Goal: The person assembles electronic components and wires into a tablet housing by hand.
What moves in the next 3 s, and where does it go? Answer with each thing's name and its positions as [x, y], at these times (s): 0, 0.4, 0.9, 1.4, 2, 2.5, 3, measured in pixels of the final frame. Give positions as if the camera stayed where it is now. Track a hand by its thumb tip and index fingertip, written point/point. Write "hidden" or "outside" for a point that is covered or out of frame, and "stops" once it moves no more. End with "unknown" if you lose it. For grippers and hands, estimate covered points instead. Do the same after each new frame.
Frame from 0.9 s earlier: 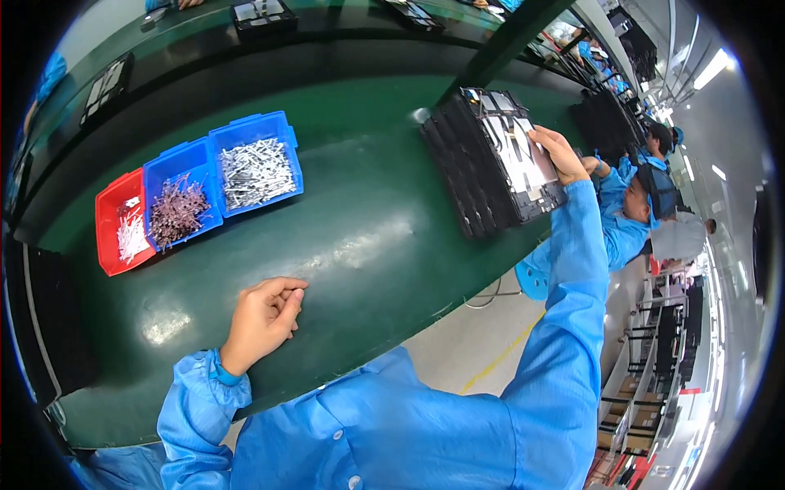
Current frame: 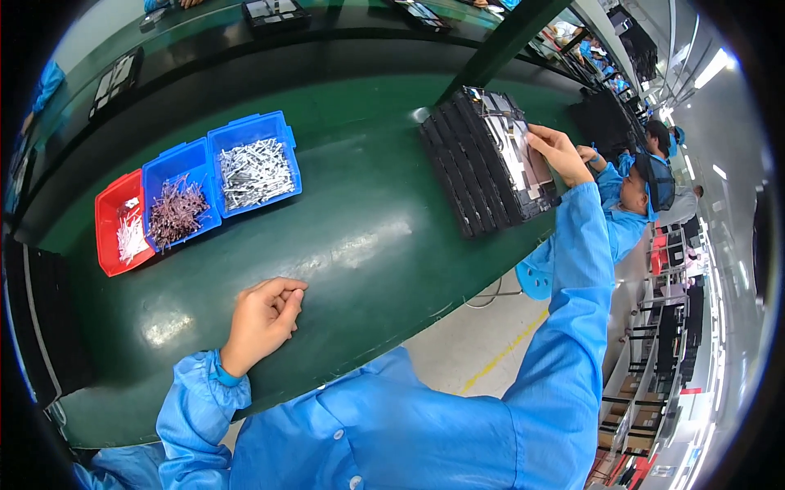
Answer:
left hand: [299, 294]/[303, 290] [299, 295]/[304, 291] [301, 296]/[306, 291] [302, 299]/[304, 294] [256, 269]/[254, 262] [182, 256]/[169, 247] [156, 254]/[148, 248]
right hand: [527, 134]/[522, 128] [509, 127]/[533, 113] [470, 108]/[492, 93] [469, 107]/[493, 90] [340, 129]/[340, 138] [341, 140]/[340, 151] [341, 141]/[341, 150]

